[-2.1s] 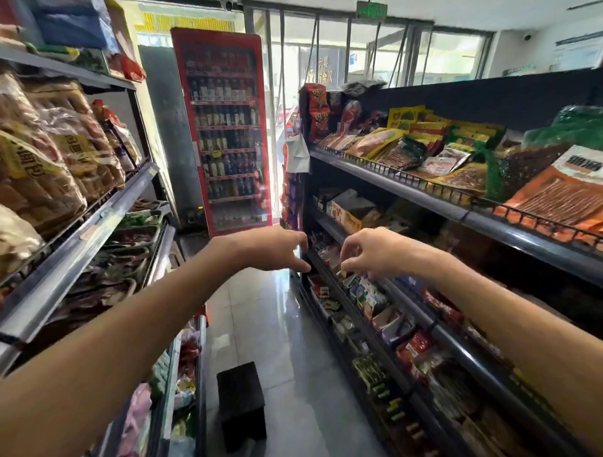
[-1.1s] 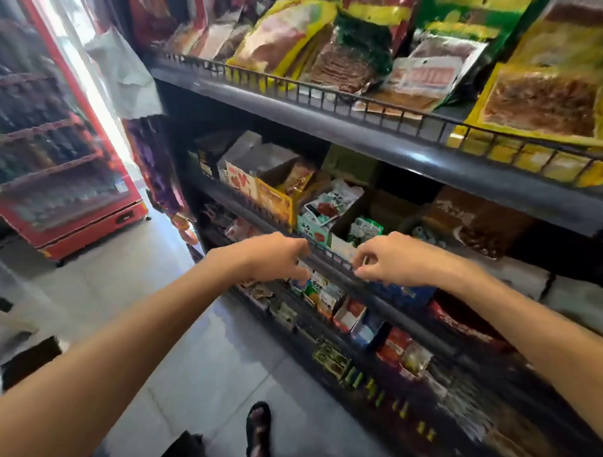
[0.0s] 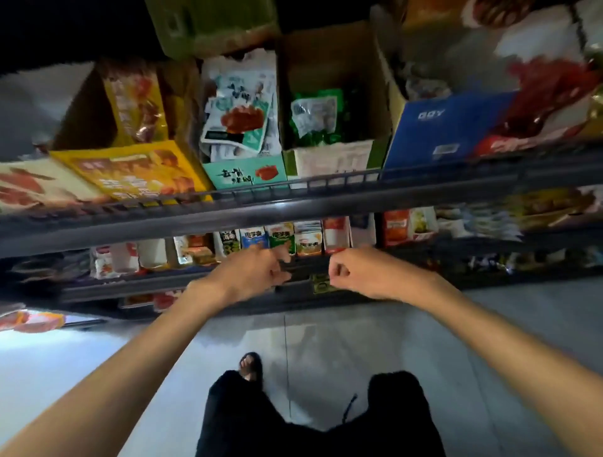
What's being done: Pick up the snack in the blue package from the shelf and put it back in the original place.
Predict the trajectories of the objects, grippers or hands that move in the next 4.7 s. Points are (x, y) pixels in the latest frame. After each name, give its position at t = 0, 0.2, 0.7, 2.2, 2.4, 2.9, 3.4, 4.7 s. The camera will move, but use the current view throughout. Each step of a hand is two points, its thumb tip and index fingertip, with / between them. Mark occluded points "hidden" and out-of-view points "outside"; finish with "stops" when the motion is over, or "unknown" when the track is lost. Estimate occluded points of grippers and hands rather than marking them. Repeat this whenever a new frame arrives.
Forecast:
blue konjac snack packet: (253, 238) (253, 238) (253, 238) (253, 238) (253, 239) (278, 262) (308, 263) (358, 216)
left hand: (290, 272)/(288, 265) (288, 270)/(289, 261) (281, 261)/(276, 252) (248, 261)/(250, 260) (247, 260)/(249, 259) (271, 281)/(270, 273) (306, 285)/(301, 274) (332, 267)/(331, 252)
right hand: (328, 281)/(332, 285) (309, 284)/(311, 286) (296, 280)/(296, 279) (253, 242)/(255, 221) (251, 237)/(254, 225) (279, 251)/(277, 260) (313, 255)/(315, 252) (356, 211)/(360, 197)

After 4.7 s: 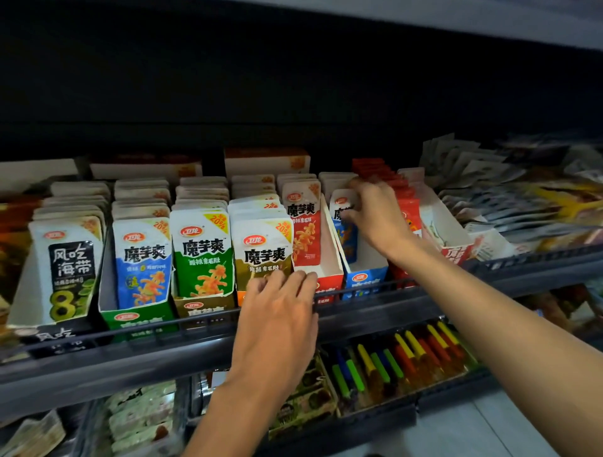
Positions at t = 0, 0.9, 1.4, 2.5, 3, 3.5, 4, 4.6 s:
blue konjac snack packet: (143, 262) (143, 262) (143, 262) (265, 318) (292, 288) (331, 284) (391, 186) (342, 223)
left hand: (317, 313)/(312, 279) (167, 300)/(165, 287) (129, 305)/(129, 310) (225, 315)/(260, 311) (282, 323)/(287, 312) (314, 304)/(302, 304) (324, 319)/(313, 279) (326, 305)/(317, 267)
right hand: (342, 214)/(345, 189) (232, 242)/(220, 234) (134, 247)/(136, 211) (256, 226)/(264, 215) (288, 237)/(282, 241) (337, 256)/(343, 241) (402, 161)/(416, 156) (348, 236)/(343, 190)

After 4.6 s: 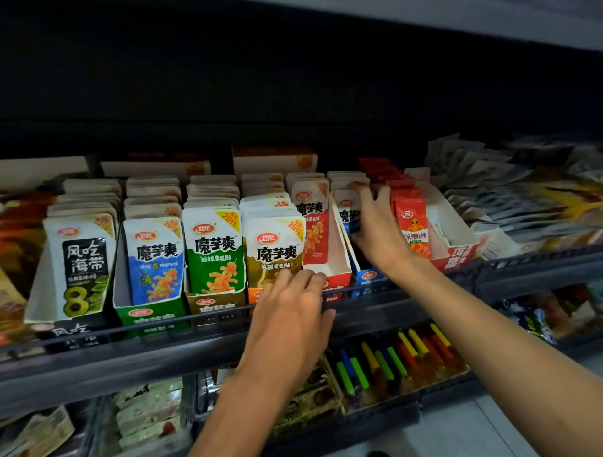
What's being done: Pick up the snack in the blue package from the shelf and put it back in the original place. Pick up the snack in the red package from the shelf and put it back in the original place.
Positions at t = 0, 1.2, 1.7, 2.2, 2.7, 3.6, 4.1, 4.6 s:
blue konjac snack packet: (154, 260) (154, 260) (109, 236) (277, 313) (308, 304) (394, 200) (358, 229) (356, 229)
left hand: (337, 302)/(327, 265) (132, 291)/(130, 293) (121, 258)/(87, 231) (270, 341)/(277, 321) (304, 380)/(308, 348) (330, 307)/(317, 270) (327, 312)/(315, 277) (366, 290)/(362, 249)
right hand: (356, 235)/(351, 189) (165, 245)/(149, 216) (110, 183)/(114, 180) (267, 222)/(274, 206) (294, 234)/(304, 205) (407, 172)/(416, 174) (356, 234)/(356, 193) (355, 211)/(353, 188)

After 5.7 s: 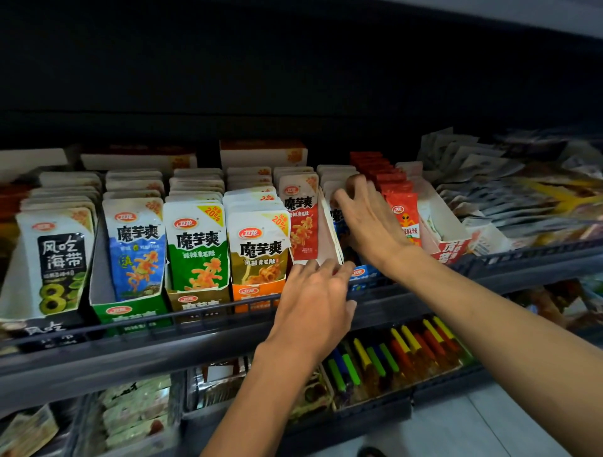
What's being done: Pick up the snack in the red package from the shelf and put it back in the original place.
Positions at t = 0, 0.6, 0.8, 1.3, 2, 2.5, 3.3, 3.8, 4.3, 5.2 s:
blue konjac snack packet: (136, 248) (136, 248) (136, 248) (136, 248) (95, 205) (236, 292) (358, 248) (371, 216) (344, 221) (345, 223)
left hand: (358, 291)/(352, 250) (309, 283)/(316, 271) (178, 286)/(183, 278) (114, 293)/(118, 298) (108, 248)/(77, 223) (220, 322)/(227, 325) (322, 279)/(316, 262) (369, 293)/(354, 249) (365, 295)/(351, 249) (351, 300)/(352, 264)
right hand: (365, 237)/(346, 205) (338, 216)/(326, 207) (241, 248)/(227, 239) (130, 224)/(124, 191) (76, 157)/(69, 148) (246, 214)/(243, 205) (370, 218)/(382, 216) (374, 188)/(380, 186) (348, 239)/(342, 170) (363, 233)/(354, 182)

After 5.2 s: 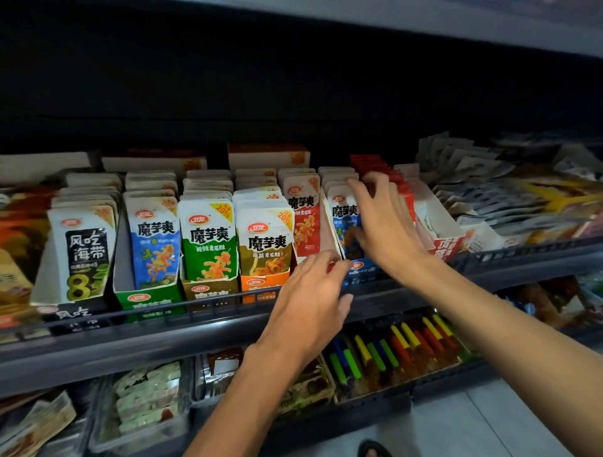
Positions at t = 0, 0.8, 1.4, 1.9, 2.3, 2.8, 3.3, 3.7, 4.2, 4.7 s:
blue konjac snack packet: (154, 242) (154, 242) (118, 196) (243, 266) (278, 255) (407, 184) (351, 219) (345, 221) (343, 213) (343, 213)
left hand: (350, 290)/(351, 258) (121, 282)/(124, 285) (129, 250)/(75, 215) (217, 335)/(210, 327) (259, 311)/(244, 311) (338, 269)/(332, 236) (355, 289)/(352, 250) (353, 294)/(350, 250) (281, 277)/(295, 268) (128, 281)/(123, 283)
right hand: (362, 230)/(353, 182) (150, 212)/(146, 192) (98, 146)/(114, 150) (247, 196)/(249, 187) (285, 215)/(296, 197) (419, 171)/(444, 156) (352, 218)/(347, 178) (348, 247)/(347, 181) (330, 223)/(316, 202) (150, 231)/(132, 199)

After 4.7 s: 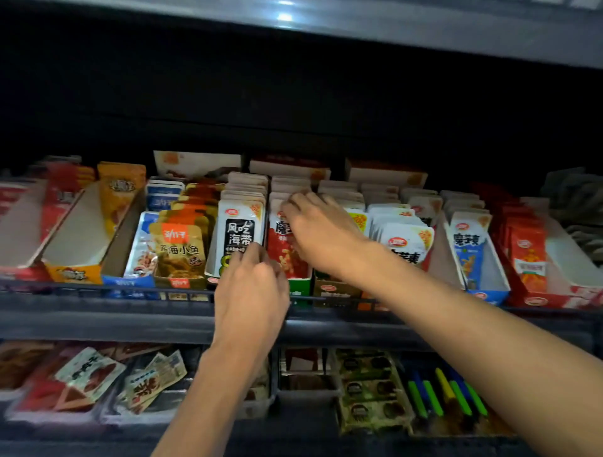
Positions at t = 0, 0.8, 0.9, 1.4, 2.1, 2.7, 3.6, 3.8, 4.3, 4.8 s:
red konjac snack packet: (285, 241) (288, 213) (303, 205) (434, 300) (456, 287) (450, 228) (421, 239) (422, 239) (430, 215) (430, 215)
left hand: (281, 270)/(272, 270) (296, 237)/(253, 204) (317, 248)/(285, 215) (423, 347)/(434, 329) (448, 314)/(420, 295) (436, 328)/(433, 286) (431, 310)/(429, 285) (429, 304)/(430, 285) (296, 267)/(294, 259) (267, 264)/(265, 268)
right hand: (296, 229)/(284, 200) (290, 176)/(295, 176) (314, 170)/(322, 180) (448, 230)/(454, 222) (474, 265)/(491, 238) (458, 206)/(472, 184) (445, 241)/(428, 187) (438, 235)/(435, 197) (364, 226)/(349, 212) (292, 218)/(283, 193)

